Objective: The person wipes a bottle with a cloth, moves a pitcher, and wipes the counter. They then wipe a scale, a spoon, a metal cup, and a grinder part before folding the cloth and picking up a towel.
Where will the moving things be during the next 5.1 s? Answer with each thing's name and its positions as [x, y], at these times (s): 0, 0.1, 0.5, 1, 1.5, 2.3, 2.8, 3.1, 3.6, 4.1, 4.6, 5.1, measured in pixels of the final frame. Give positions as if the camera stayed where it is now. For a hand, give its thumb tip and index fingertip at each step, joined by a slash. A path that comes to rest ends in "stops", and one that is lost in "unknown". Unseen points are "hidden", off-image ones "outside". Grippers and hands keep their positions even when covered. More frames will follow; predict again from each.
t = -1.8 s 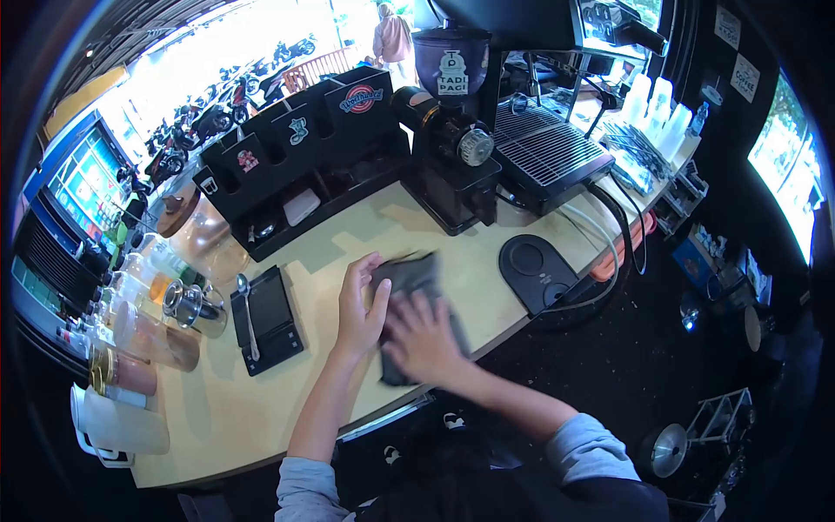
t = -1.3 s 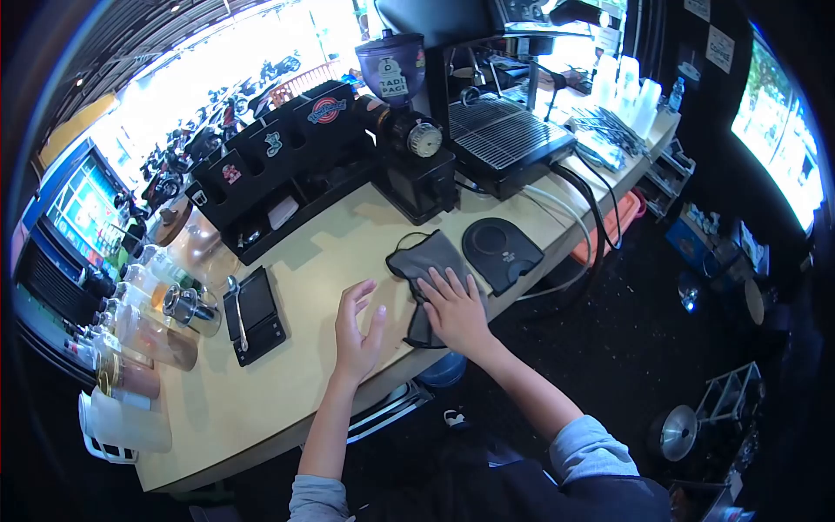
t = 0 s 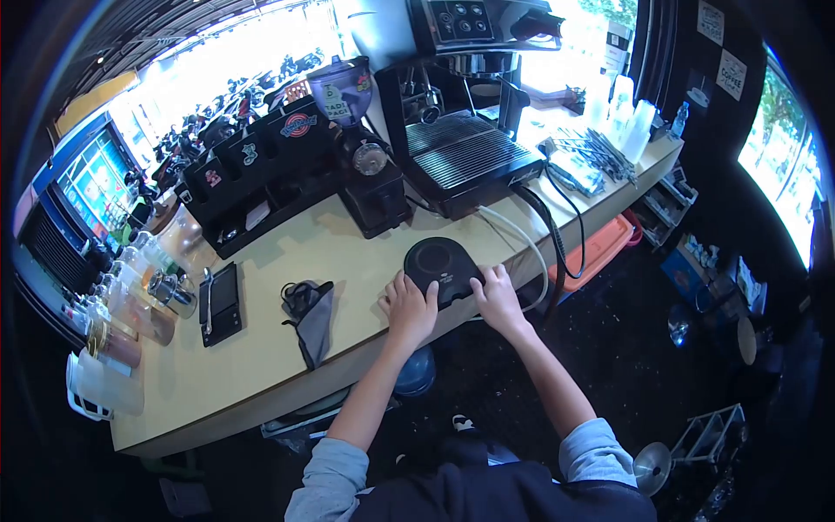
dark gray cloth: [311, 317] [311, 317] [311, 317] [311, 317] [311, 317] [311, 317] [313, 307] [363, 295] [481, 315] [548, 360] [570, 352] [412, 298]
black rubber tamping mat: [442, 269] [452, 269] [499, 302] [521, 317] [506, 354] [371, 358] [257, 351] [255, 350] [246, 356] stops
left hand: [433, 286]/[406, 275] [430, 279]/[411, 268] [482, 299]/[491, 288] [501, 328]/[512, 319] [495, 367]/[497, 339] [322, 377]/[319, 354] [221, 361]/[226, 357] [230, 348]/[211, 337] [451, 313]/[442, 279] [575, 329]/[581, 317] [545, 344]/[545, 325] [319, 238]/[321, 228]
right hand: [474, 280]/[482, 266] [485, 280]/[490, 273] [565, 272]/[550, 262] [570, 319]/[573, 297] [551, 369]/[548, 349] [351, 340]/[336, 319] [315, 334]/[306, 317] [382, 316]/[373, 304] [507, 301]/[505, 294] [595, 346]/[606, 306] [609, 346]/[615, 333] [482, 227]/[477, 216]

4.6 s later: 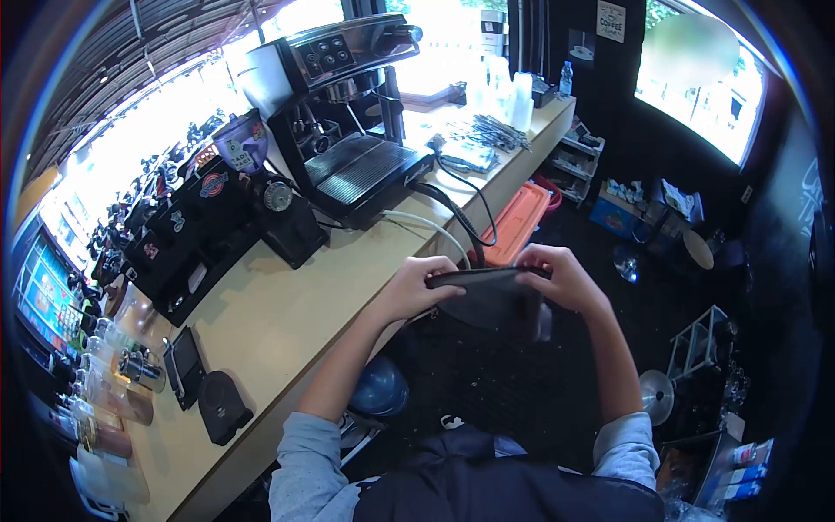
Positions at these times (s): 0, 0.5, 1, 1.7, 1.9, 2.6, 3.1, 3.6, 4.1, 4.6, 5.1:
dark gray cloth: [489, 298] [334, 295] [248, 332] [250, 279] [263, 292] [343, 296] [365, 270] [390, 248] [389, 251] [496, 265] [499, 237]
white hose: [453, 240] [453, 240] [453, 240] [453, 240] [453, 240] [453, 240] [453, 240] [453, 240] [453, 240] [449, 238] [436, 258]
left hand: [462, 298]/[456, 282] [247, 265]/[248, 257] [231, 383]/[229, 374] [221, 377]/[200, 362] [215, 385]/[201, 372] [297, 320]/[286, 305] [326, 314]/[312, 299] unknown
right hand: [521, 279]/[523, 267] [370, 216]/[365, 209] [297, 285]/[289, 286] [241, 290]/[238, 274] [237, 310]/[234, 291] [318, 314]/[309, 292] [347, 283]/[342, 260] [372, 262]/[383, 236] [390, 262]/[389, 248] [514, 255]/[496, 249] [513, 221]/[498, 216]

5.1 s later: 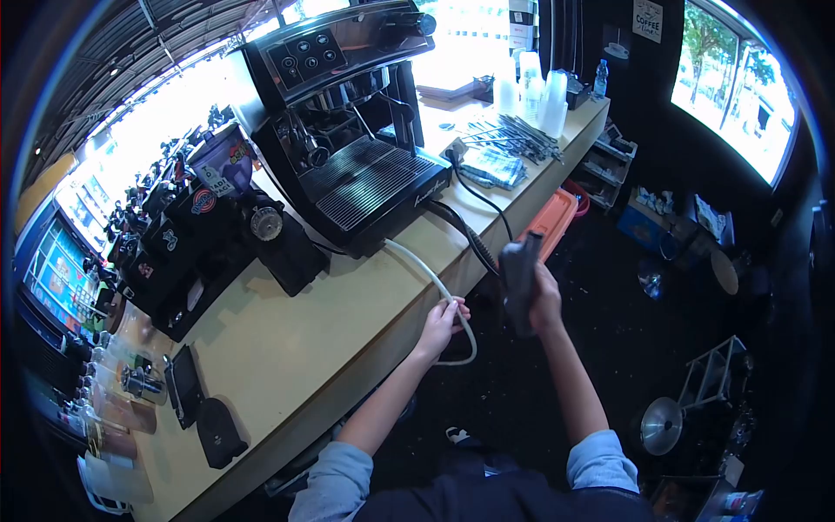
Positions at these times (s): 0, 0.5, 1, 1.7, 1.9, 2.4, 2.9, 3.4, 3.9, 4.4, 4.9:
dark gray cloth: [519, 281] [425, 249] [445, 248] [383, 282] [335, 321] [293, 395] [363, 329] [361, 321] [457, 328] [452, 334] [431, 347]
black rubber tamping mat: [219, 432] [219, 432] [219, 432] [219, 432] [219, 432] [220, 422] [227, 424] [261, 373] [357, 304] [366, 313] [360, 317]
white hose: [446, 295] [443, 302] [448, 292] [455, 264] stops
left hand: [454, 301]/[464, 302] [450, 310]/[459, 308] [463, 307]/[465, 300] [360, 387]/[370, 371] [285, 412]/[291, 398] [240, 430]/[187, 422] [200, 431]/[186, 424] [228, 392]/[216, 369] [324, 314]/[307, 299] [339, 331]/[308, 301] [364, 358]/[321, 310]
right hand: [537, 264]/[521, 254] [408, 255]/[414, 235] [450, 264]/[455, 242] [370, 301]/[369, 276] [340, 339]/[327, 318] [271, 427]/[250, 416] [344, 348]/[337, 328] [343, 306]/[346, 280] [458, 319]/[461, 322] [458, 315]/[450, 319] [438, 316]/[422, 316]

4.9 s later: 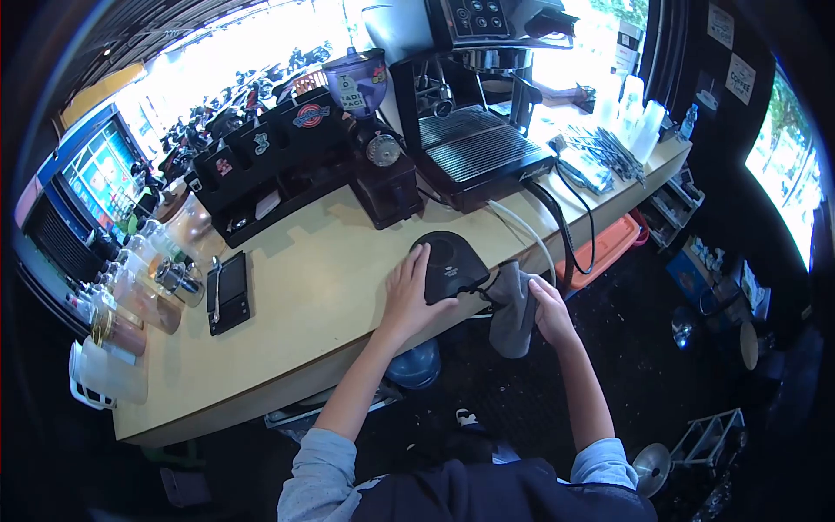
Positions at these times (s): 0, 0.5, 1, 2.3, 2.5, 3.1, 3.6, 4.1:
dark gray cloth: [510, 309] [419, 356] [287, 415] [206, 372] stops
black digital scale: [228, 292] [228, 292] [228, 292] [228, 292] [233, 293] [282, 255] [332, 226] [331, 221]
long metal spoon: [217, 290] [217, 290] [217, 290] [217, 290] [223, 289] [268, 250] [317, 224] [320, 217]
left hand: [447, 302]/[423, 244] [394, 354]/[391, 342] [249, 423]/[248, 413] [193, 323]/[189, 312] [211, 301]/[212, 293] [254, 264]/[254, 255] [309, 239]/[306, 230] [314, 236]/[314, 226]
right hand: [531, 280]/[515, 277] [428, 319]/[418, 304] [285, 404]/[285, 394] [233, 284]/[235, 269] [247, 282]/[255, 278] [300, 245]/[305, 238] [353, 219]/[354, 207] [332, 234]/[332, 211]

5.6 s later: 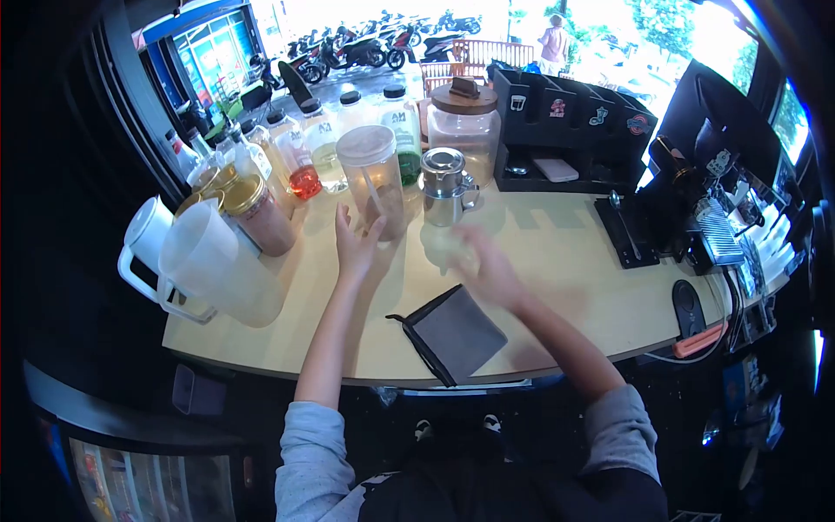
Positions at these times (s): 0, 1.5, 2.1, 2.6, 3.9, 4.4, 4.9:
dark gray cloth: [453, 334] [348, 308] [536, 245] [529, 297] [566, 325] [328, 333] [574, 332]
left hand: [384, 219]/[341, 203] [349, 351]/[323, 320] [546, 285]/[525, 249] [512, 313]/[512, 282] [544, 340]/[558, 310] [306, 360]/[295, 331] [570, 360]/[561, 330]
right hand: [449, 267]/[455, 228] [341, 327]/[346, 283] [536, 261]/[546, 226] [519, 324]/[543, 290] [583, 363]/[588, 332] [328, 393]/[326, 342] [594, 377]/[592, 340]

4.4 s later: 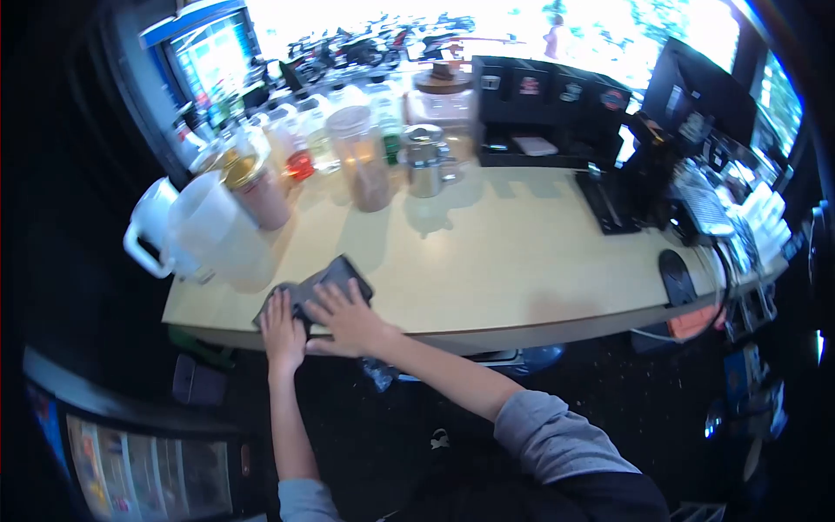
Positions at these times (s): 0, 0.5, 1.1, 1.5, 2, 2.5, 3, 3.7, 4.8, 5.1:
dark gray cloth: [316, 296] [566, 293] [638, 281] [647, 315] [675, 377] [704, 397] [715, 418] [765, 398] [802, 276] [794, 251]
left hand: [294, 321]/[285, 293] [550, 319]/[538, 287] [632, 305]/[635, 283] [633, 340]/[641, 320] [660, 368]/[656, 360] [694, 361]/[691, 357] [708, 395]/[709, 377] [772, 390]/[770, 387] [799, 262]/[800, 261] [792, 262]/[793, 260]
right hand: [311, 346]/[312, 300] [575, 334]/[571, 298] [643, 299]/[649, 277] [657, 336]/[658, 319] [691, 376]/[692, 376] [725, 398]/[729, 390] [742, 417]/[743, 412] [774, 389]/[774, 390] [805, 274]/[806, 271] [796, 264]/[796, 260]

